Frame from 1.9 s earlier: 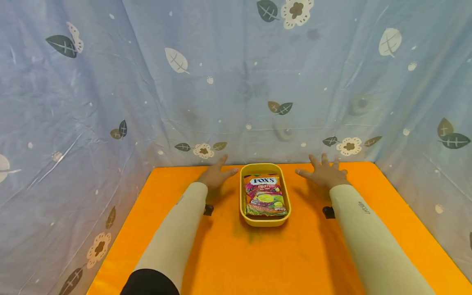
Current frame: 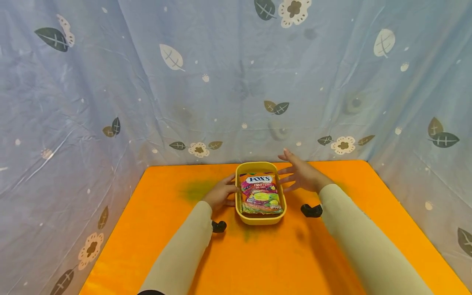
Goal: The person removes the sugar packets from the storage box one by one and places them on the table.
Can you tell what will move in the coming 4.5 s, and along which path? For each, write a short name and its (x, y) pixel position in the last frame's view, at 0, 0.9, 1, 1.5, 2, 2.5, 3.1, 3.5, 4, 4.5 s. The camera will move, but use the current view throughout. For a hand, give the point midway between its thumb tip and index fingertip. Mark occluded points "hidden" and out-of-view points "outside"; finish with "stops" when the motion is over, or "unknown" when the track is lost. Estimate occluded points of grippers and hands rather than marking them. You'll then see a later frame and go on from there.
orange-pink Fox's Fruits candy packet: (260, 194) (260, 195) (259, 194) (258, 195) (258, 196) (258, 195) (261, 190) (275, 180) (290, 174) (301, 175)
right hand: (282, 153) (269, 163) (268, 163) (262, 174) (257, 186) (259, 185) (265, 180) (281, 172) (297, 166) (309, 167)

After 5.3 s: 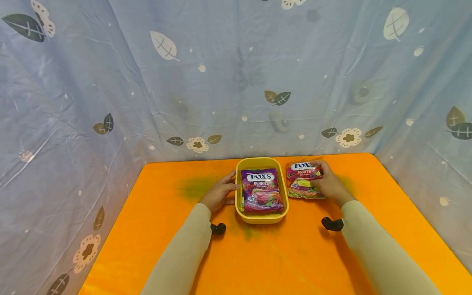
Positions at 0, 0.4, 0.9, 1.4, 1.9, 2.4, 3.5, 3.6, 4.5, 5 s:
right hand: (313, 171) (316, 169) (328, 168) (335, 164) (326, 161) (311, 159) (277, 164) (275, 165) (267, 171) (267, 171)

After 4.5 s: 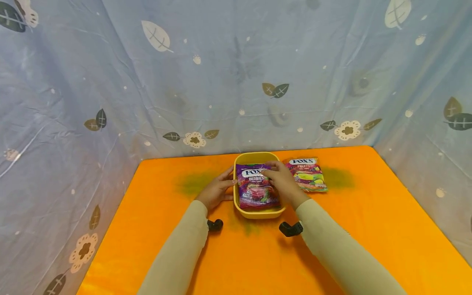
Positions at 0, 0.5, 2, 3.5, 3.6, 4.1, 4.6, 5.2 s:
purple Fox's Berries candy packet: (257, 186) (257, 187) (256, 187) (261, 178) (261, 177) (271, 174) (286, 170) (305, 168)
right hand: (265, 167) (266, 166) (256, 178) (266, 166) (266, 165) (277, 163) (291, 159) (311, 155)

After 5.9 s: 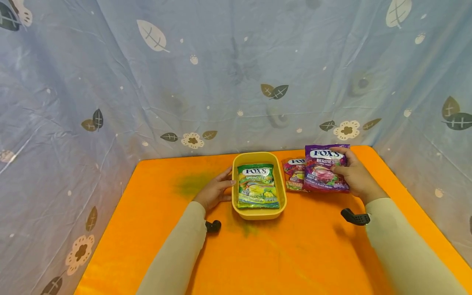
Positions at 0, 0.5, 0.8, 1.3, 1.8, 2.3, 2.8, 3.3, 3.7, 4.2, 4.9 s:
purple Fox's Berries candy packet: (327, 169) (343, 171) (347, 172) (343, 174) (341, 175) (341, 176) stops
right hand: (332, 155) (348, 158) (351, 159) (350, 164) (348, 165) (352, 162) (359, 160) (367, 158) (361, 157) (344, 156) (312, 155)

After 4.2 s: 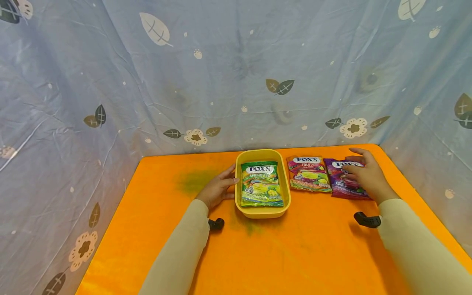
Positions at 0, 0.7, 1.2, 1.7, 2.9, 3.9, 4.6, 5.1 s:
right hand: (351, 155) (318, 153) (300, 154) (288, 154) (264, 170) (262, 174) (259, 172) (258, 176)

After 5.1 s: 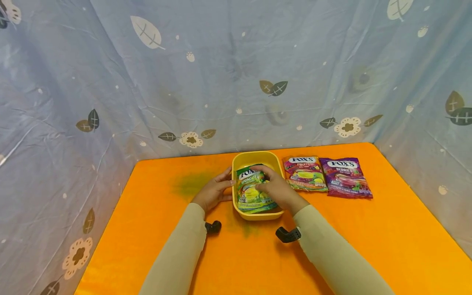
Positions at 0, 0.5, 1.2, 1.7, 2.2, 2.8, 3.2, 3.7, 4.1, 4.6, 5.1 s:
green Fox's Spring Tea candy packet: (254, 189) (255, 187) (256, 178) (267, 174) (278, 172) (295, 173) (304, 176) (314, 182) (316, 192) (315, 203) (315, 212)
right hand: (253, 177) (254, 176) (262, 165) (274, 161) (286, 159) (303, 161) (312, 163) (323, 170) (323, 179) (321, 191) (320, 198)

